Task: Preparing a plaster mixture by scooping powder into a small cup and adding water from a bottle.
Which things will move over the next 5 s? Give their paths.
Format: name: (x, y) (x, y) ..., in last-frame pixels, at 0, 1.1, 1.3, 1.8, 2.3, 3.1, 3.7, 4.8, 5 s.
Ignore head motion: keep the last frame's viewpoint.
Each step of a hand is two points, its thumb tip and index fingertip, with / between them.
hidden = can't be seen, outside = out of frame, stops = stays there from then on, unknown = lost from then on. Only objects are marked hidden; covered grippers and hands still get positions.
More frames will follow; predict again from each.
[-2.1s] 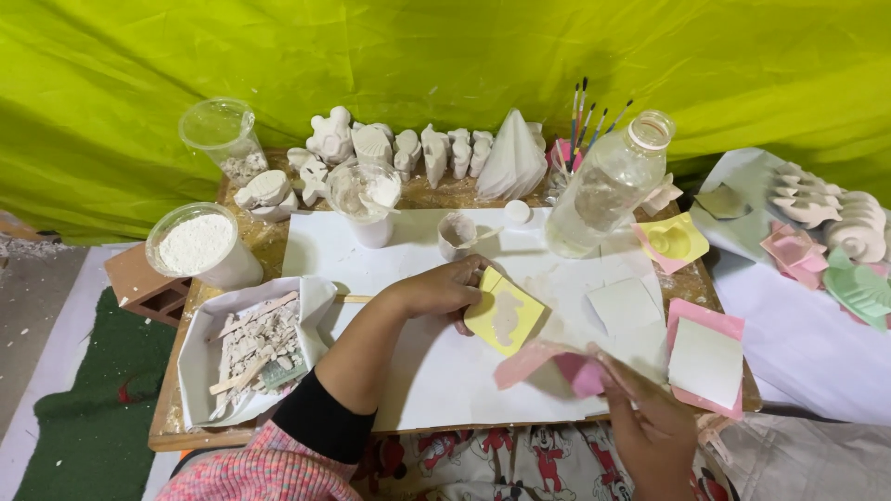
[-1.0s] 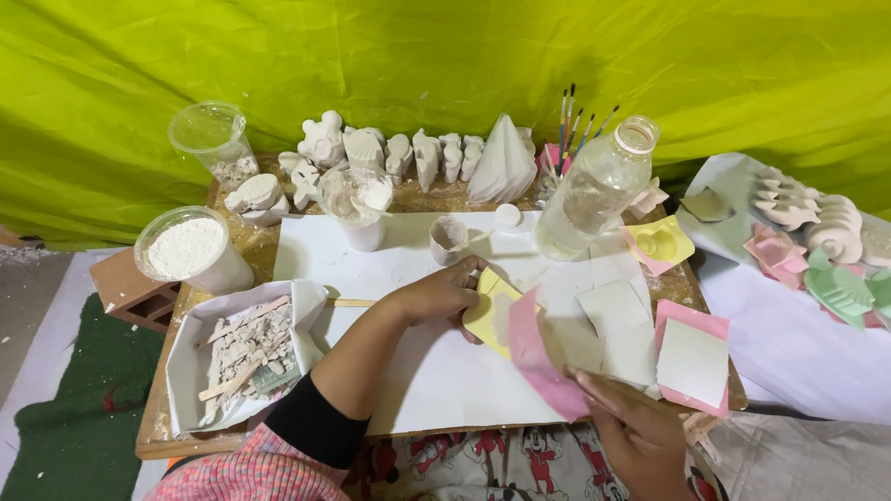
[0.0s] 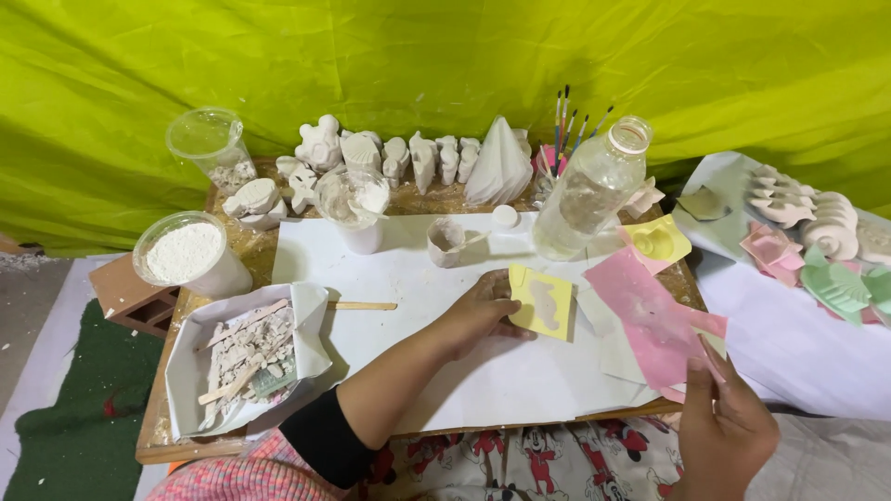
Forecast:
small plaster mixing cup: (445, 241) (445, 241) (445, 241) (459, 247) (469, 246) (478, 252) (477, 256) (471, 252) (470, 253)
plaster-coated wooden stirring stick: (468, 244) (468, 244) (468, 244) (483, 256) (492, 244) (504, 259) (500, 269) (495, 265) (494, 264)
clear plastic water bottle: (590, 191) (590, 191) (590, 191) (592, 188) (594, 186) (584, 193) (555, 210) (548, 215) (549, 216)
left hand: (521, 303)/(519, 276) (453, 274)/(408, 260) (466, 272)/(407, 227) (476, 260)/(457, 221) (489, 264)/(472, 234) (510, 279)/(490, 241) (510, 282)/(480, 240) (508, 275)/(477, 238) (507, 274)/(477, 237)
right hand: (700, 364)/(710, 345) (681, 311)/(748, 293) (696, 250)/(783, 220) (549, 207)/(645, 174) (547, 207)/(633, 177) (539, 217)/(619, 183) (533, 226)/(588, 191) (548, 219)/(569, 203) (550, 219)/(570, 204)

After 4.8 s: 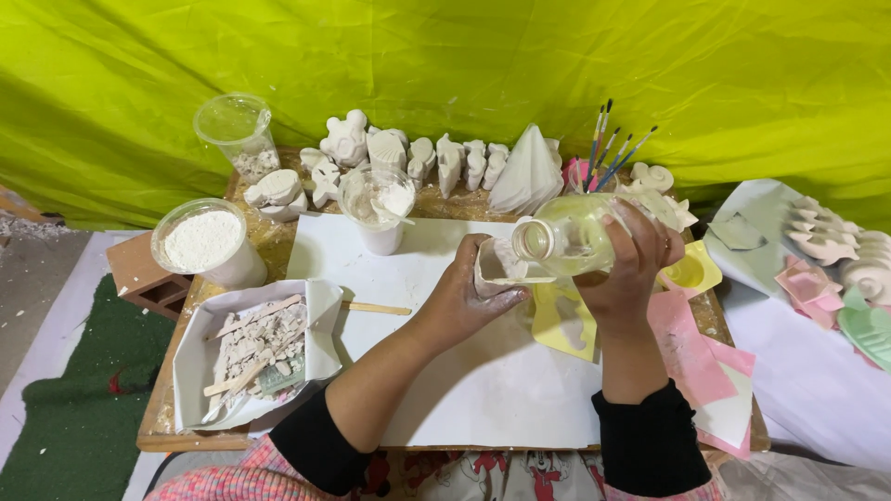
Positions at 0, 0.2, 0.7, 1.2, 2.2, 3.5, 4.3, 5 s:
clear plastic water bottle: (582, 234) (582, 235) (584, 234) (584, 235) (580, 235) (648, 202) stops
left hand: (535, 294)/(505, 252) (534, 292)/(504, 250) (533, 295)/(504, 252) (532, 297)/(502, 256) (529, 291)/(501, 252) (525, 296)/(510, 258) (513, 286)/(502, 251) (511, 295)/(512, 259)
right hand: (580, 237)/(606, 223) (582, 237)/(607, 225) (580, 236)/(611, 225) (578, 237)/(613, 226) (581, 239)/(605, 225) (594, 217)/(701, 196) (594, 283)/(605, 238) (530, 281)/(515, 279)

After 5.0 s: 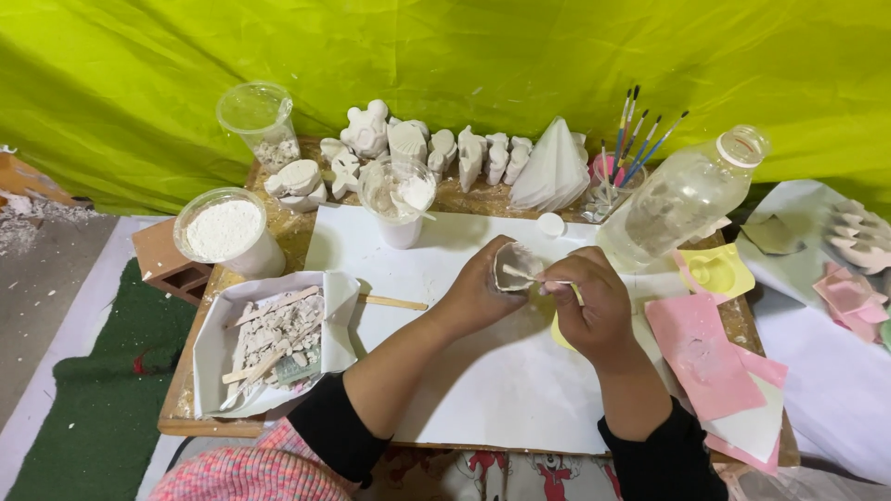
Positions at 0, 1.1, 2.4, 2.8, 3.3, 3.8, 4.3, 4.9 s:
plaster-coated wooden stirring stick: (532, 276) (539, 272) (543, 272) (556, 265) (555, 271) (555, 274) (553, 280) (551, 269)
left hand: (533, 293)/(534, 256) (528, 301)/(533, 264) (541, 310)/(530, 261) (545, 307)/(532, 256) (546, 306)/(536, 256) (543, 299)/(534, 252) (540, 297)/(532, 257) (534, 288)/(528, 253)
right hand: (555, 280)/(539, 278) (547, 274)/(539, 272) (549, 270)/(542, 272) (584, 267)/(570, 263) (580, 268)/(567, 271) (560, 270)/(549, 277) (584, 266)/(564, 282) (595, 263)/(579, 276)

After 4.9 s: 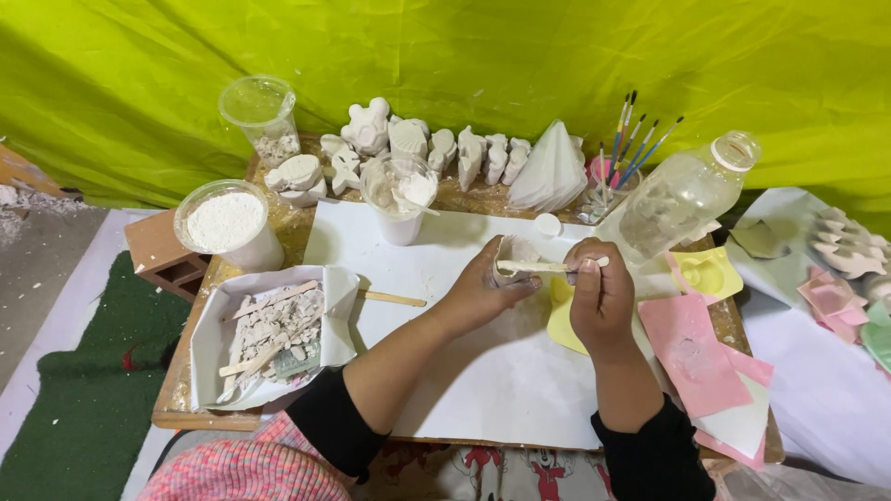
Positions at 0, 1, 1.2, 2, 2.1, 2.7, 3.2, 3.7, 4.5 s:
left hand: (533, 284)/(526, 251) (536, 300)/(527, 261) (537, 306)/(529, 261) (534, 298)/(531, 256) (531, 294)/(531, 255) (532, 298)/(522, 257) (534, 296)/(525, 253) (521, 291)/(526, 244) (520, 288)/(524, 244)
right hand: (593, 260)/(577, 272) (559, 264)/(545, 270) (561, 263)/(551, 265) (570, 258)/(558, 258) (571, 258)/(564, 257) (586, 263)/(572, 271) (546, 267)/(538, 274) (549, 255)/(547, 253) (540, 262)/(540, 257)

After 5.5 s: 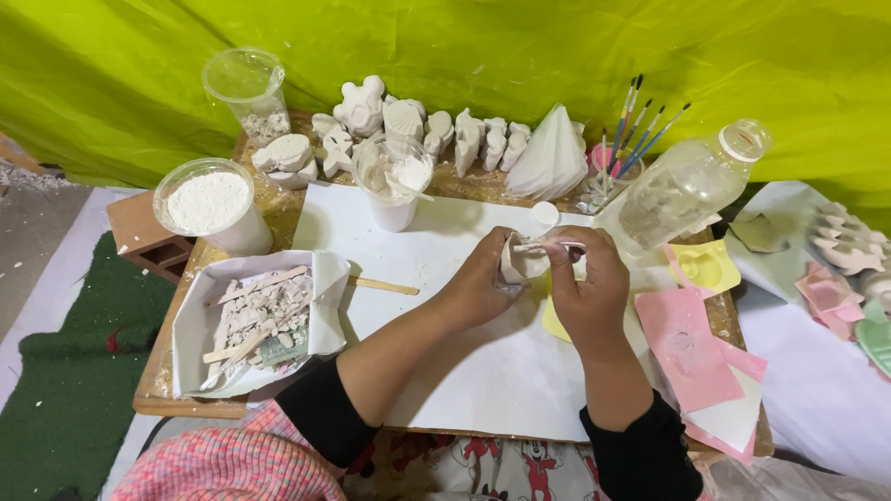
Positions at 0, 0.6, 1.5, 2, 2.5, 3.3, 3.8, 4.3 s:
plaster-coated wooden stirring stick: (543, 246) (543, 249) (537, 254) (533, 262) (539, 247) (539, 247) (544, 252) (538, 246)
left hand: (525, 286)/(525, 246) (525, 280)/(522, 242) (527, 280)/(514, 241) (533, 281)/(523, 239) (533, 283)/(521, 240) (542, 290)/(530, 249) (535, 275)/(519, 239) (543, 293)/(532, 254)
right hand: (550, 243)/(551, 241) (542, 249)/(544, 246) (536, 254)/(537, 252) (531, 256)/(532, 253) (558, 243)/(558, 243) (554, 242)/(556, 243) (545, 246)/(549, 245) (554, 240)/(557, 241)

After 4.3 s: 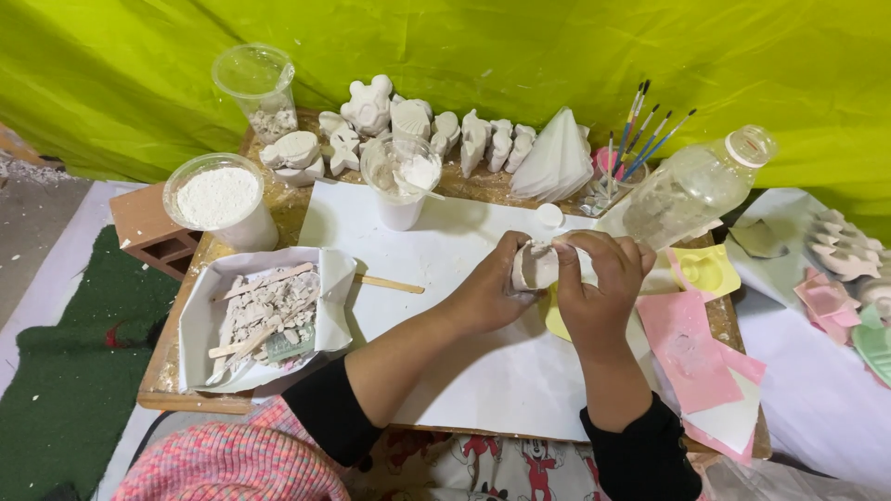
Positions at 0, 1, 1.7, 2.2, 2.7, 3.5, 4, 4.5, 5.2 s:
small plaster mixing cup: (535, 266) (518, 251) (519, 251) (527, 262) (521, 265) (524, 268) (518, 257) (528, 277) (524, 261)
plaster-coated wooden stirring stick: (544, 246) (538, 258) (540, 257) (547, 251) (526, 256) (532, 254) (535, 267) (538, 253) (545, 256)
left hand: (547, 293)/(537, 254) (537, 272)/(526, 241) (538, 275)/(528, 244) (536, 288)/(534, 253) (539, 292)/(538, 258) (539, 293)/(536, 263) (542, 289)/(532, 251) (546, 301)/(541, 270) (544, 281)/(536, 251)
right hand: (560, 240)/(563, 241) (539, 251)/(541, 253) (544, 253)/(548, 253) (564, 242)/(565, 245) (539, 255)/(538, 261) (544, 249)/(542, 257) (543, 257)/(543, 259) (545, 246)/(542, 249) (554, 247)/(553, 250)

